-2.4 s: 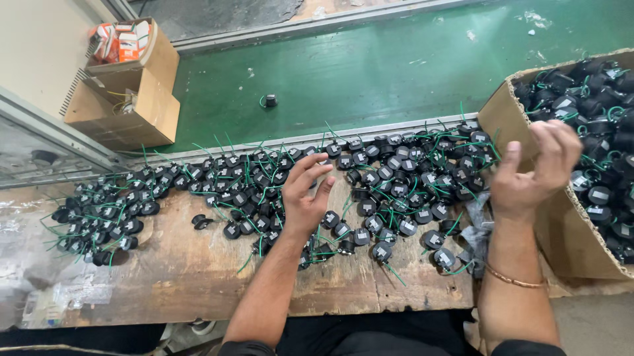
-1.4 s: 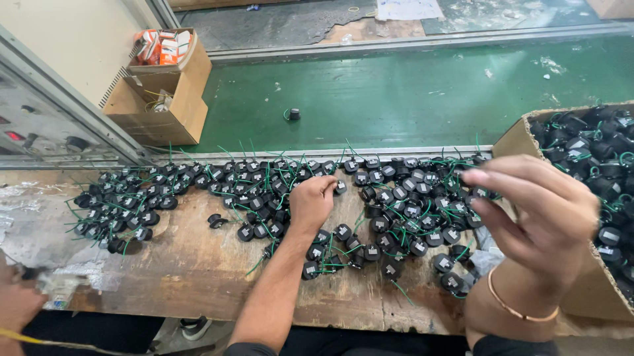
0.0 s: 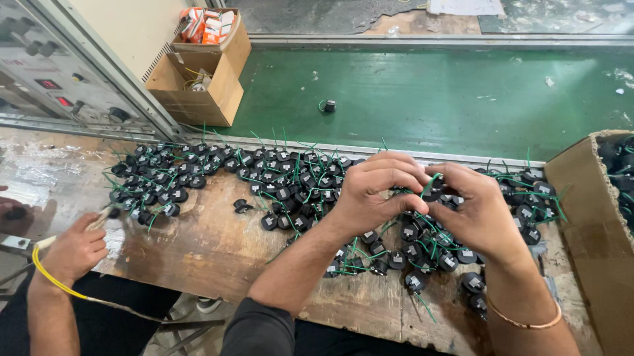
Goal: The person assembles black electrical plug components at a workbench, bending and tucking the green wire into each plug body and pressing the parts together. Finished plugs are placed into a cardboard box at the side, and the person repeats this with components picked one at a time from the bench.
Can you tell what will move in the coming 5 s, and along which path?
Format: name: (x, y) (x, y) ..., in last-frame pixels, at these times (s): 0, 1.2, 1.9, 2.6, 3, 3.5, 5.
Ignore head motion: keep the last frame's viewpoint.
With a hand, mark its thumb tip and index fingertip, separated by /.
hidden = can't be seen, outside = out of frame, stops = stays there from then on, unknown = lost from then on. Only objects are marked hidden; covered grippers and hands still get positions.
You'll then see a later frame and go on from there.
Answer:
black plug with green wire: (428, 190) (493, 173) hidden hidden hidden hidden hidden
black plug with green wire: hidden (359, 197) (430, 190) (476, 174) (500, 169) hidden hidden
black plug with green wire: hidden hidden hidden hidden (359, 192) (407, 213) (433, 201)
left hand: (427, 209)/(416, 189) (366, 189)/(367, 186) (407, 186)/(420, 178) (361, 200)/(376, 181) (365, 188)/(369, 183) (412, 194)/(412, 182) (391, 197)/(382, 173)
right hand: (419, 205)/(424, 175) (468, 178)/(482, 136) (406, 208)/(407, 181) (449, 179)/(463, 147) (470, 169)/(467, 151) (390, 240)/(388, 204) (423, 219)/(432, 190)

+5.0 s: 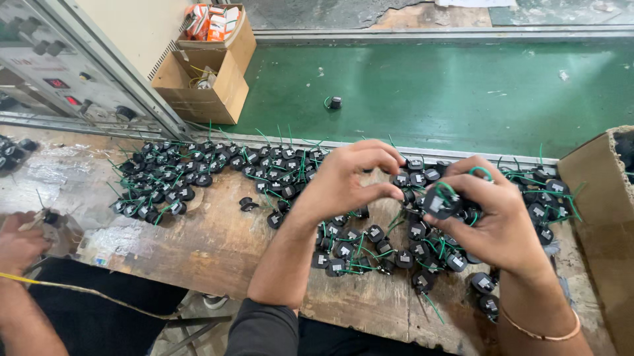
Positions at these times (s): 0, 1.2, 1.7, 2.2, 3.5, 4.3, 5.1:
black plug with green wire: (442, 202) (462, 195) (425, 218) (452, 205) outside hidden hidden
black plug with green wire: hidden (392, 183) (397, 209) (424, 190) outside hidden hidden
black plug with green wire: hidden hidden hidden hidden hidden (371, 167) (429, 186)
left hand: (398, 197)/(389, 173) (381, 162)/(385, 154) (394, 186)/(398, 184) (394, 181)/(396, 172) (360, 196)/(365, 163) (362, 154)/(370, 147) (407, 179)/(426, 164)
right hand: (432, 220)/(441, 191) (424, 207)/(427, 156) (400, 239)/(392, 185) (411, 217)/(412, 182) outside (609, 143)/outside (412, 205)/(411, 182)

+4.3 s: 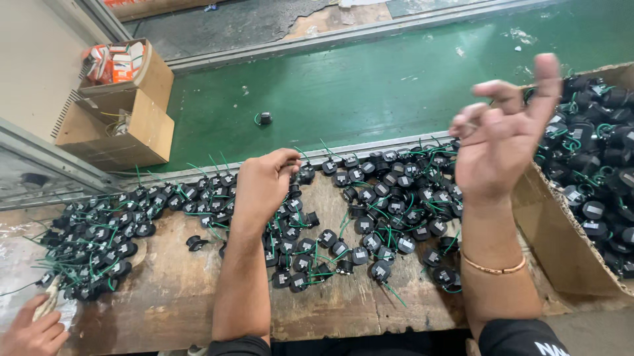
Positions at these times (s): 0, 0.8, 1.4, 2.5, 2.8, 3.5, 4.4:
black plug with green wire: (305, 175) (355, 182) (354, 188) (383, 165) hidden hidden (424, 146)
black plug with green wire: hidden hidden hidden (307, 175) (338, 209) (353, 186) (447, 128)
left hand: (293, 165)/(298, 156) (332, 182)/(341, 165) (343, 187)/(343, 163) (301, 166)/(298, 157) (330, 173)/(323, 162) (352, 189)/(332, 176) (305, 193)/(308, 178)
right hand: (486, 111)/(540, 64) (349, 202)/(343, 180) (344, 202)/(342, 176) (368, 176)/(359, 140) (335, 228)/(321, 182) (350, 195)/(344, 167) (427, 131)/(454, 84)

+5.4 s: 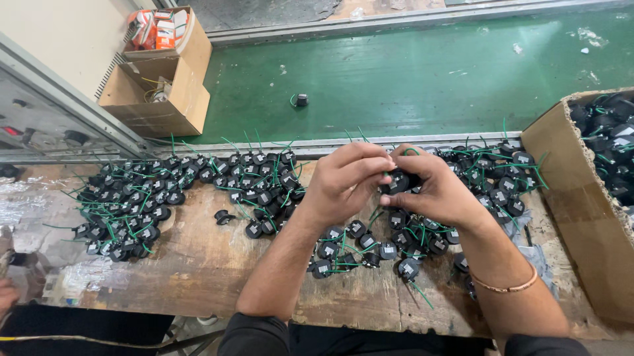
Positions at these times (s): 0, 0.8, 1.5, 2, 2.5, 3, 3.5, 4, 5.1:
black plug with green wire: (394, 182) (475, 167) (471, 173) (451, 174) (401, 207) (402, 204) (424, 204) (495, 172) (437, 181)
black plug with green wire: hidden hidden hidden (347, 167) (373, 204) (377, 202) (394, 197) (469, 152) (415, 158)
black plug with green wire: hidden (348, 159) (348, 159) hidden hidden hidden hidden (344, 161) (387, 179)
left hand: (387, 176)/(390, 162) (324, 196)/(319, 171) (297, 163)/(300, 163) (336, 154)/(337, 149) (371, 175)/(375, 163) (377, 191)/(390, 174) (388, 190)/(388, 163) (339, 188)/(339, 181) (374, 163)/(374, 156)
right hand: (383, 205)/(384, 176) (425, 175)/(452, 160) (423, 178)/(448, 164) (410, 178)/(412, 142) (372, 227)/(370, 191) (374, 219)/(376, 193) (392, 215)/(394, 189) (450, 169)/(461, 140) (397, 192)/(405, 146)

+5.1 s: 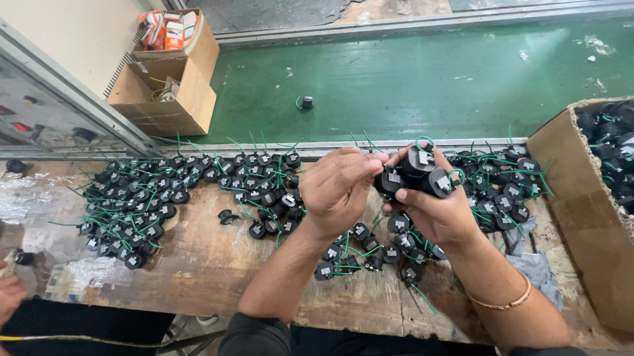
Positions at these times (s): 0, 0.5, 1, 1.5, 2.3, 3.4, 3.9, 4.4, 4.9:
black plug with green wire: (441, 183) (433, 192) (435, 180) (592, 107) hidden hidden hidden hidden hidden
black plug with green wire: (419, 160) (425, 162) (412, 159) (566, 111) hidden hidden hidden hidden hidden
black plug with green wire: (390, 181) (396, 166) (395, 189) (548, 135) hidden hidden hidden hidden hidden
black plug with green wire: hidden hidden hidden (369, 160) (391, 172) (399, 191) (424, 193) (498, 184) (558, 204)
left hand: (378, 164)/(379, 157) (393, 177)/(391, 160) (390, 173)/(378, 160) (363, 179)/(361, 150) (382, 163)/(381, 151) (404, 185)/(392, 178) (373, 160)/(361, 145) (366, 192)/(366, 184) (353, 244)/(346, 223)
right hand: (401, 193)/(410, 149) (395, 186)/(421, 152) (403, 186)/(403, 149) (607, 120)/(593, 107) unknown

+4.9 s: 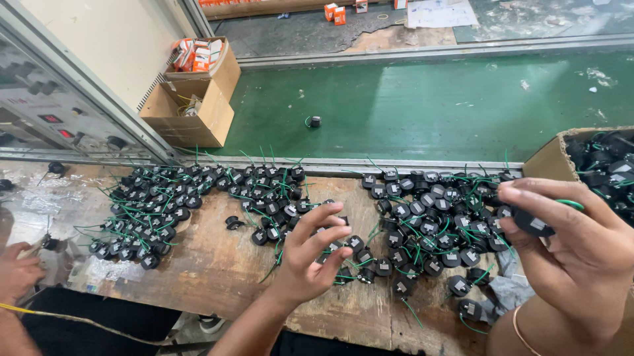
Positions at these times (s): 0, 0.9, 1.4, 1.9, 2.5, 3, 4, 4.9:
black plug with green wire: (535, 221) (512, 219) (537, 221) (496, 224) (495, 225) (494, 226) (454, 230) (475, 234)
small bunch of black plugs: (347, 257) (372, 230) hidden hidden hidden hidden hidden hidden
bunch of black plugs: (269, 200) (269, 200) (269, 200) (280, 202) (295, 220) (281, 222) stops
bunch of black plugs: (149, 210) (149, 210) (149, 210) (149, 210) (149, 210) (152, 207) (260, 202) (273, 205)
left hand: (350, 252)/(344, 231) (373, 262)/(376, 206) (258, 195)/(241, 182) (291, 203)/(267, 183) (311, 219)/(290, 198) (171, 166)/(138, 162) (265, 180)/(251, 167) (269, 185)/(248, 171)
right hand: (501, 215)/(512, 187) (484, 217)/(490, 195) (497, 218)/(507, 199) (467, 218)/(470, 198) (471, 224)/(472, 205) (469, 224)/(470, 206) (430, 227)/(425, 214) (449, 229)/(449, 212)

